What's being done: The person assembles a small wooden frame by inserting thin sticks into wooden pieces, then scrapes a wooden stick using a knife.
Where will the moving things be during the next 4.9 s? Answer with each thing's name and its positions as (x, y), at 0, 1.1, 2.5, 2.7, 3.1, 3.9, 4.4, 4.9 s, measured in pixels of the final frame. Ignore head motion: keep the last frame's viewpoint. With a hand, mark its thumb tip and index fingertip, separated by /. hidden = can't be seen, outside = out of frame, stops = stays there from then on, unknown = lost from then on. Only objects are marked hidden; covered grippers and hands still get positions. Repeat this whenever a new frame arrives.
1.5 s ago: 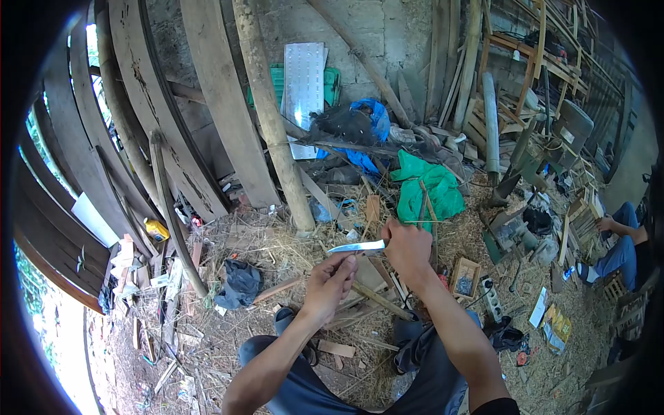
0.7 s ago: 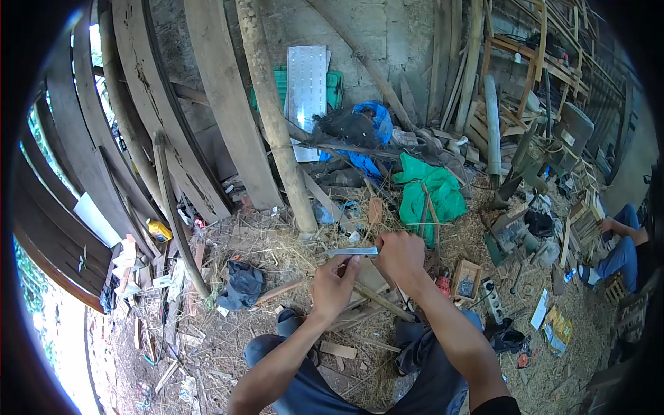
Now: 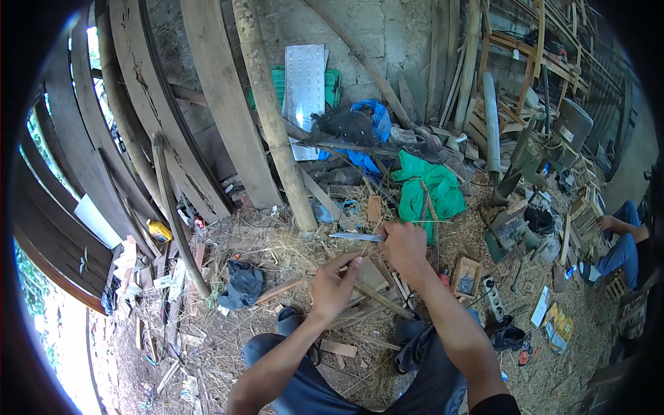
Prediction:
knife with dark handle: (371, 238) (429, 211) (454, 275) (435, 268) (414, 242) (418, 205) (368, 242) (373, 238)
thin wooden stick: (361, 252) (373, 250) hidden (398, 238) (401, 234) (359, 256) (374, 211) (379, 203)
left hand: (359, 259)/(360, 254) (357, 266)/(364, 263) (416, 261)/(415, 262) (399, 244)/(397, 245) (405, 244)/(404, 243) (356, 266)/(358, 260) (362, 257)/(367, 252) (364, 251)/(368, 250)
right hand: (381, 235)/(381, 235) (433, 216)/(439, 221) (459, 285)/(456, 283) (437, 282)/(434, 281) (409, 254)/(410, 253) (409, 199)/(412, 186) (382, 248)/(387, 242) (395, 230)/(394, 230)

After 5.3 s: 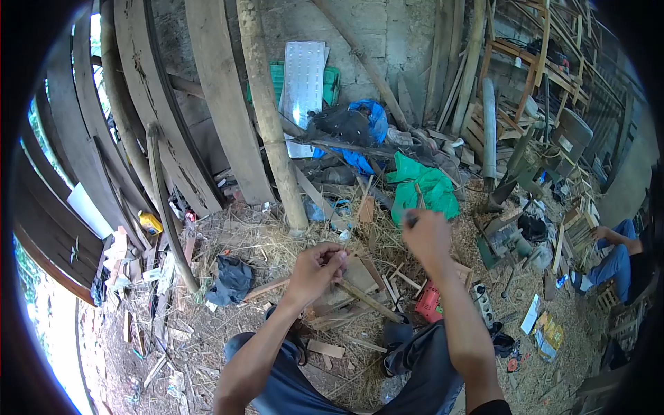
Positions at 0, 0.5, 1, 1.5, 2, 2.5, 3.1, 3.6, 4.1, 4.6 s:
knife with dark handle: (409, 218) (382, 225) (364, 237) (425, 198) (392, 203) (355, 230) (413, 188) (351, 242) (413, 199) (399, 189)
thin wooden stick: (359, 210) (372, 222) (366, 211) (369, 220) (364, 250) (345, 231) (347, 224) (356, 221) (354, 224) (360, 234)
left hand: (343, 255)/(348, 254) (352, 259)/(356, 259) (350, 253)/(356, 255) (351, 258)/(358, 260) (358, 264)/(367, 254) (329, 251)/(339, 233) (330, 257)/(338, 237) (339, 248)/(347, 237) (335, 254)/(347, 240) (335, 259)/(347, 251)
right hand: (404, 219)/(407, 216) (401, 220)/(403, 220) (381, 235)/(384, 230) (433, 210)/(438, 215) (376, 220)/(368, 229) (363, 242)/(373, 239) (414, 195)/(421, 206) (357, 249)/(370, 243) (408, 202)/(417, 217) (404, 206)/(417, 217)

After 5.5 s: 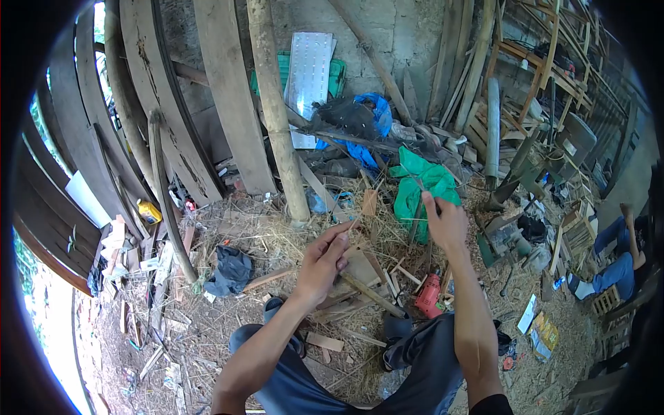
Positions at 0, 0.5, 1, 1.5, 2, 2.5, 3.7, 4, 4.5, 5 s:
knife with dark handle: (424, 191) (365, 229) (388, 197) (387, 199) (365, 226) (423, 190) (377, 213) (425, 190) (389, 207) (375, 218)
thin wooden stick: (357, 219) (354, 235) (344, 229) (353, 235) (350, 236) (346, 231) (357, 235) (343, 232) (355, 229) (357, 232)
left hand: (346, 236)/(357, 225) (350, 239)/(360, 234) (341, 234)/(345, 224) (349, 242)/(358, 236) (344, 237)/(355, 233) (343, 239)/(351, 234) (349, 244)/(357, 236) (339, 242)/(344, 234) (346, 244)/(353, 231) (350, 248)/(355, 238)
right hand: (425, 194)/(434, 209) (367, 234)/(385, 234) (395, 210)/(406, 222) (394, 208)/(409, 221) (367, 232)/(383, 232) (425, 193)/(433, 211) (385, 219)/(401, 228) (429, 195)/(435, 213) (396, 215)/(407, 228) (386, 223)/(400, 230)

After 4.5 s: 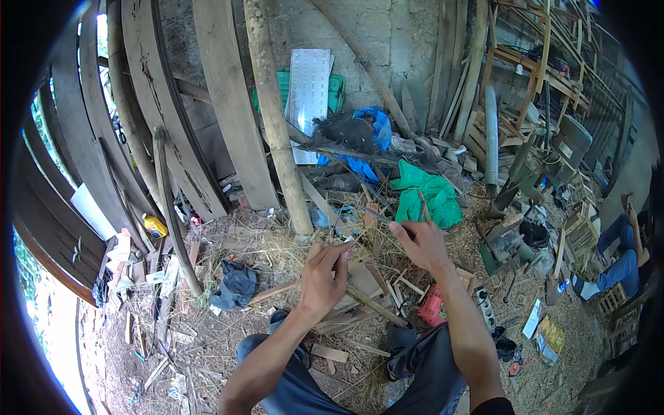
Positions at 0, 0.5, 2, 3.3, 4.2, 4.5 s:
knife with dark handle: (386, 220) (373, 231) (415, 216) (415, 208) (361, 238) (388, 207)
thin wooden stick: (353, 242) (355, 245) (338, 241) (342, 248) (348, 249) (349, 251)
left hand: (344, 256)/(351, 244) (349, 260)/(353, 251) (330, 251)/(333, 241) (342, 253)/(349, 247) (344, 251)/(354, 248) (345, 255)/(355, 252)
right hand: (392, 228)/(404, 239) (383, 236)/(398, 242) (407, 217)/(417, 233) (414, 211)/(424, 230) (366, 245)/(383, 249) (392, 222)/(406, 232)

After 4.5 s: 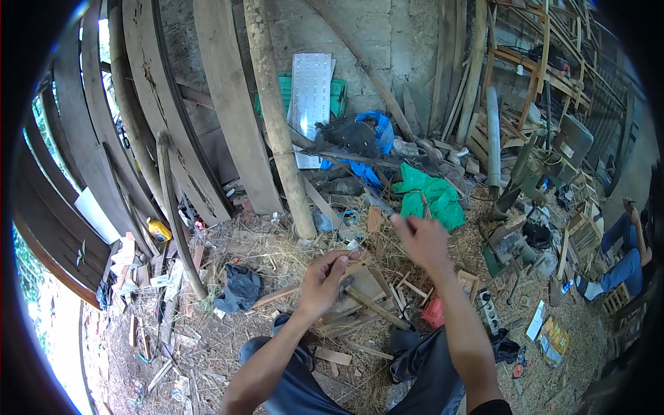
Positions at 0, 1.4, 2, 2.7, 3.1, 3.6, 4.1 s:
knife with dark handle: (388, 211) (416, 208) (367, 237) (347, 248) (370, 222) (355, 238) (356, 244)
left hand: (346, 258)/(356, 255) (334, 254)/(347, 257) (341, 251)/(351, 257) (346, 257)/(350, 259) (349, 257)/(352, 256) (341, 251)/(347, 234) (343, 258)/(351, 244)
right hand: (392, 226)/(406, 235) (410, 215)/(421, 226) (372, 240)/(391, 246) (361, 251)/(366, 250) (382, 231)/(387, 243) (369, 240)/(377, 241) (365, 248)/(372, 248)

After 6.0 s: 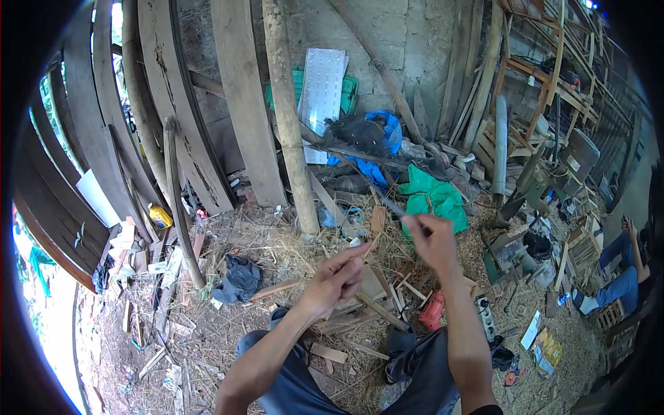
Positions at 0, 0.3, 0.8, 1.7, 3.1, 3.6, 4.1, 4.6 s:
knife with dark handle: (399, 213) (372, 244) (421, 208) (376, 241) (387, 242) (402, 216) (414, 204) (372, 247)
thin wooden stick: (361, 261) (351, 275) (355, 267) (350, 275) (366, 243) (369, 233) (360, 210) (384, 216)
left hand: (359, 259)/(369, 243) (359, 254)/(369, 245) (359, 255)/(372, 241) (359, 254)/(371, 245) (338, 245)/(349, 237) (359, 264)/(368, 263) (352, 246)/(361, 239) (365, 255)/(369, 257)
right hand: (404, 225)/(409, 228) (378, 249)/(386, 248) (424, 214)/(431, 222) (384, 246)/(395, 248) (390, 245)/(391, 240) (400, 235)/(395, 216) (401, 233)/(406, 218) (393, 247)/(394, 245)

